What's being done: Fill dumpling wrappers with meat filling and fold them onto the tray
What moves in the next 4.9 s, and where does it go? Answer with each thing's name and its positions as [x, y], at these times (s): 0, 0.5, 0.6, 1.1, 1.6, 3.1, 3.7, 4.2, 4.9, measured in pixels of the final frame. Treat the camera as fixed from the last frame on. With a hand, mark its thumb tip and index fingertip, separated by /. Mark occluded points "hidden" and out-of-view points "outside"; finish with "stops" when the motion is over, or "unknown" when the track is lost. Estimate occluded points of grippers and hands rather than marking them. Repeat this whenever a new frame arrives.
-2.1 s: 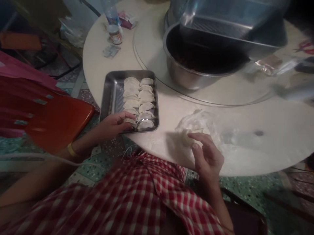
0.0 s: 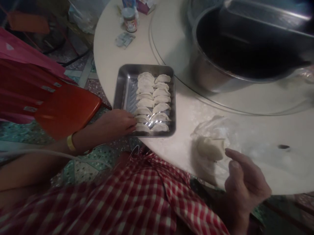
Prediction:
round dumpling wrapper: [214, 148] [214, 148] [214, 148] [214, 148] [214, 148] [223, 152] [229, 155] [226, 154] [228, 157]
left hand: [135, 128]/[130, 128] [133, 130]/[126, 131] [133, 128]/[126, 131] [141, 125]/[135, 127] [151, 127]/[151, 125] [226, 143]/[220, 140] [222, 148]/[218, 145] [221, 151]/[227, 147] [226, 120]/[246, 145]
right hand: [232, 163]/[231, 153] [234, 163]/[234, 154] [237, 164]/[238, 156] [245, 171]/[244, 162] [247, 177]/[245, 169] [231, 148]/[232, 142] [230, 155]/[236, 146] [233, 158]/[231, 147] [262, 155]/[260, 139]

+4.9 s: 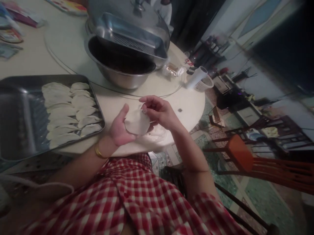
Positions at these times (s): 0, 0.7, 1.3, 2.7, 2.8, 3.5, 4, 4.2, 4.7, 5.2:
round dumpling wrapper: [137, 122] [139, 113] [132, 104] [128, 111] [128, 111] [123, 106] [124, 106] stops
metal spoon: hidden hidden hidden hidden hidden [135, 60] [141, 89] [142, 97] [134, 96] [131, 105]
portion of meat filling: hidden hidden hidden hidden hidden [118, 59] [122, 96] [124, 104] [120, 99] [120, 101]
left hand: [126, 101]/[148, 113] [131, 98]/[148, 101] [122, 93]/[137, 92] [124, 104]/[135, 104] [123, 103]/[135, 103] [116, 98]/[128, 96] [111, 96]/[125, 93] [111, 95]/[125, 93] [113, 97]/[129, 96] [116, 96]/[130, 96]
right hand: [143, 111]/[141, 103] [147, 104]/[144, 98] [152, 67]/[150, 64] [138, 69]/[135, 73] [139, 67]/[135, 71] [151, 51]/[150, 57] [161, 79]/[157, 83] [161, 89]/[158, 92] [154, 105]/[143, 101] [144, 120]/[138, 122]

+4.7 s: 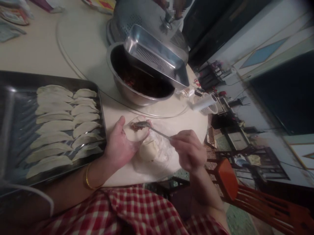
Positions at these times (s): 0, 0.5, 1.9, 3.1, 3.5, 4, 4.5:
round dumpling wrapper: [136, 131] [136, 131] [138, 131] [136, 131] [136, 130] [137, 130] [148, 144]
metal spoon: [156, 131] [150, 141] [166, 136] hidden hidden hidden hidden
portion of meat filling: [136, 127] [135, 128] [137, 128] [135, 130] [136, 129] [136, 129] [147, 143]
left hand: [125, 118]/[143, 118] [129, 118]/[142, 118] [129, 120]/[141, 118] [128, 120]/[143, 120] [130, 120]/[142, 119] [132, 121]/[144, 119] [146, 131]/[157, 132]
right hand: [177, 148]/[168, 145] [164, 167]/[156, 168] [187, 156]/[181, 149] [167, 89]/[163, 91] [162, 87]/[159, 91] [177, 106]/[174, 101] [184, 156]/[181, 151]

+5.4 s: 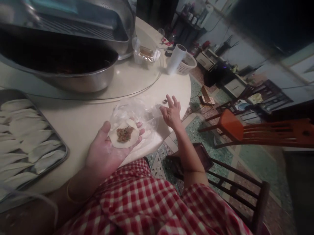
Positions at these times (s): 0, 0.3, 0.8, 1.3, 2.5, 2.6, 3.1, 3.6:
round dumpling wrapper: [124, 134] [123, 133] [117, 134] [118, 132] [121, 133] [121, 132] [125, 132] [129, 134]
portion of meat filling: [125, 134] [123, 133] [117, 135] [119, 133] [121, 133] [121, 132] [125, 132] [131, 136]
left hand: [111, 123]/[129, 121] [106, 120]/[128, 118] [94, 120]/[122, 114] [95, 121]/[124, 115] [96, 122]/[123, 113] [98, 121]/[124, 113] [104, 119]/[130, 115] [110, 120]/[133, 117]
right hand: [159, 107]/[158, 110] [167, 118]/[155, 110] [133, 147]/[128, 127] [126, 173]/[123, 148] [142, 153]/[127, 144] [144, 151]/[134, 139] [163, 123]/[160, 116] [164, 106]/[160, 106]

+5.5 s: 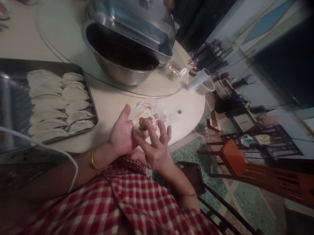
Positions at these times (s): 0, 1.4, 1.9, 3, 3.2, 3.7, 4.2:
round dumpling wrapper: hidden [147, 129] [144, 123] [146, 130] [146, 130] [144, 137] [146, 138]
portion of meat filling: hidden [147, 130] [144, 125] [145, 129] [145, 130] [145, 137] [145, 139]
right hand: [127, 158]/[133, 132] [168, 123]/[152, 116] [171, 128]/[171, 117] [161, 140]/[160, 146] [159, 143]/[156, 148] [150, 148]/[150, 152] [152, 145]/[148, 145]

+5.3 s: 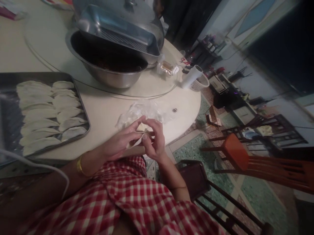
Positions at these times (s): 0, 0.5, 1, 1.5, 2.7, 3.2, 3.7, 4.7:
round dumpling wrapper: [142, 133] [137, 139] [131, 130] [135, 130] [131, 132] [130, 133] [130, 132] [127, 131]
left hand: [145, 133]/[146, 117] [142, 133]/[147, 123] [137, 134]/[134, 126] [131, 127]/[132, 125] [131, 130]/[131, 132] [130, 130]/[129, 133] [126, 132]/[130, 130] [123, 132]/[125, 130]
right hand: [145, 136]/[144, 123] [144, 136]/[142, 128] [141, 131]/[142, 121] [138, 133]/[142, 122] [136, 135]/[138, 126] [131, 138]/[135, 125] [135, 135]/[138, 123] [136, 133]/[137, 125]

